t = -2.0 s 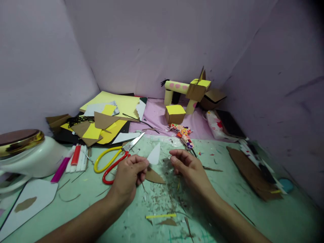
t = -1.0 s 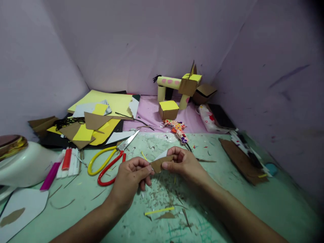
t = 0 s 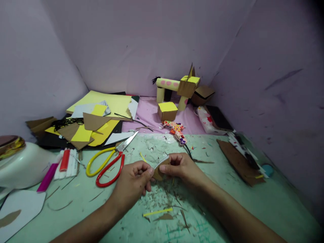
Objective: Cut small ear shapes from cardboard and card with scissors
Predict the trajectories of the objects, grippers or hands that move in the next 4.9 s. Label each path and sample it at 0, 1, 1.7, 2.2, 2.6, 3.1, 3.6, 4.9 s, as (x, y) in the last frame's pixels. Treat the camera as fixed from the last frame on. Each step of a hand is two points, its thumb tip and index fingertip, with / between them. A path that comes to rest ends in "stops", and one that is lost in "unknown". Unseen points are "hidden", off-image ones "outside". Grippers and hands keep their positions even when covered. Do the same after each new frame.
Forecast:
ear-shaped card piece, white on one side and brown on the other: (161, 163) hidden hidden hidden hidden hidden (154, 169) hidden
left hand: (156, 168)/(153, 178) (157, 170)/(151, 176) (155, 170)/(150, 177) (154, 170)/(148, 178) (155, 171)/(149, 178) (155, 171)/(149, 179) (149, 162)/(148, 171) (160, 174)/(152, 187)
right hand: (159, 170)/(164, 173) (159, 160)/(163, 171) (157, 161)/(162, 172) (158, 163)/(160, 168) (159, 163)/(161, 169) (157, 168)/(159, 170) (159, 171)/(158, 170) (159, 174)/(162, 174)

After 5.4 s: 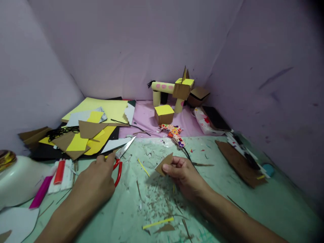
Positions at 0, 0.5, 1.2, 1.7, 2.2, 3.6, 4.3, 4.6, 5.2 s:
ear-shaped card piece, white on one side and brown on the other: hidden hidden hidden hidden hidden hidden (153, 170) (148, 174) (143, 165)
brown cardboard ear shape: (164, 165) (171, 162) (178, 167) (179, 169) (179, 168) (173, 163) (161, 171) (157, 176) (162, 165)
scissors with red and yellow handles: (115, 158) (123, 166) (145, 181) (145, 182) (144, 184) hidden (119, 168) (116, 167) (116, 167)
left hand: (105, 174)/(113, 159) (130, 167)/(131, 158) (132, 194)/(147, 166) (129, 192)/(147, 168) (128, 190)/(147, 171) unknown
right hand: (161, 167)/(161, 167) (166, 163)/(166, 164) (170, 169)/(167, 173) (169, 171)/(169, 176) (171, 172)/(170, 176) (167, 166)/(168, 168) (156, 175)/(155, 176) (153, 182)/(151, 180) (158, 167)/(159, 168)

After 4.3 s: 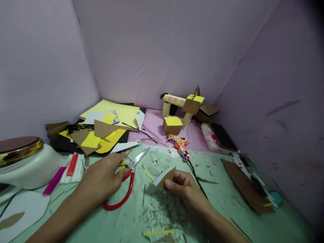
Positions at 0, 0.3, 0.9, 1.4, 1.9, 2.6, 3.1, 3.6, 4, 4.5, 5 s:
ear-shaped card piece, white on one side and brown on the other: (161, 176) (156, 180) (152, 170) (153, 178) (162, 185) (154, 190) (151, 177) (148, 167) (144, 163) (156, 179) (150, 169)
white card scrap with a dark green edge: (123, 146) (123, 146) (123, 146) (123, 146) (123, 146) (123, 146) (120, 147) (145, 180) (157, 163) (155, 187) (152, 163)
left hand: (128, 170)/(130, 160) (153, 184)/(149, 195) (150, 175)/(147, 183) (153, 190)/(152, 191) (160, 184)/(157, 201) (136, 197)/(141, 205) unknown
right hand: (164, 182)/(162, 183) (161, 188)/(158, 186) (166, 174)/(166, 176) (168, 176)/(167, 160) (163, 182)/(165, 188) (142, 148)/(141, 148) (129, 148)/(130, 148) (145, 175)/(145, 173) (158, 167)/(155, 166) (159, 161)/(157, 154) (152, 170)/(148, 169)

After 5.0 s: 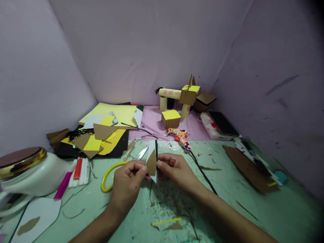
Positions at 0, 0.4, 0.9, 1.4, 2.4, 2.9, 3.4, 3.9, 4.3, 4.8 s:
white card scrap with a dark green edge: (153, 158) (152, 158) (155, 159) (154, 161) (152, 164) (156, 165) stops
left hand: (149, 167)/(149, 173) (150, 168)/(146, 170) (146, 163)/(148, 164) (150, 168)/(147, 176) (150, 169)/(144, 175) (151, 170)/(151, 175) (154, 174)/(151, 174) (150, 168)/(149, 175) (152, 172)/(150, 177) (153, 173)/(150, 178)
right hand: (153, 165)/(150, 164) (153, 170)/(151, 164) (154, 171)/(155, 165) (152, 173)/(153, 170) (157, 178)/(150, 167) (153, 171)/(156, 172) (154, 170)/(157, 172) (153, 171)/(156, 172) stops

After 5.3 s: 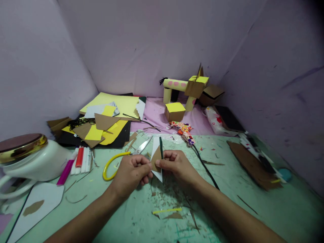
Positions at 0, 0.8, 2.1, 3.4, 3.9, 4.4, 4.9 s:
ear-shaped card piece, white on one side and brown on the other: (156, 159) (155, 160) (158, 159) hidden hidden hidden (170, 163)
white card scrap with a dark green edge: (157, 157) (157, 157) (161, 158) (164, 163) (115, 118) stops
rectangular corrugated cardboard piece: (83, 132) (83, 132) (83, 132) (83, 132) (80, 132) (115, 139) (161, 148)
tangle of black string: (79, 123) (79, 123) (79, 123) (79, 123) (79, 123) (81, 123) (119, 148)
left hand: (155, 164)/(151, 170) (153, 164)/(149, 169) (156, 167)/(150, 169) (152, 177)/(156, 176) (92, 135)/(92, 139) (86, 138)/(83, 135) (140, 161)/(145, 163)
right hand: (154, 163)/(156, 166) (162, 162)/(160, 165) (154, 166)/(155, 165) unknown

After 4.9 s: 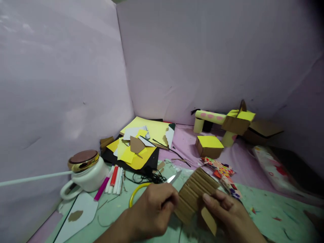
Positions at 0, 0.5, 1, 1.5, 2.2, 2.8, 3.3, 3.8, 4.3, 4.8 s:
ear-shaped card piece, white on one side and brown on the other: (209, 221) (226, 209) (227, 206) (225, 207) (212, 209) (215, 193) (197, 218) (189, 213) (192, 214) (190, 209)
rectangular corrugated cardboard piece: (196, 195) (211, 183) (215, 179) (212, 180) (199, 185) (182, 198) (182, 197) (185, 195) (187, 195) (154, 162)
tangle of black string: (149, 178) (163, 182) (133, 157) (114, 140) stops
left hand: (170, 203)/(177, 208) (153, 169)/(157, 171) unknown
right hand: (199, 194)/(197, 195) (215, 184)/(219, 194) (221, 181)/(222, 191) (220, 182)/(219, 189) (208, 185)/(210, 194) (215, 192)/(213, 179) (193, 218)/(200, 220) (187, 210)/(198, 217) (188, 210)/(200, 219) (186, 207)/(197, 216)

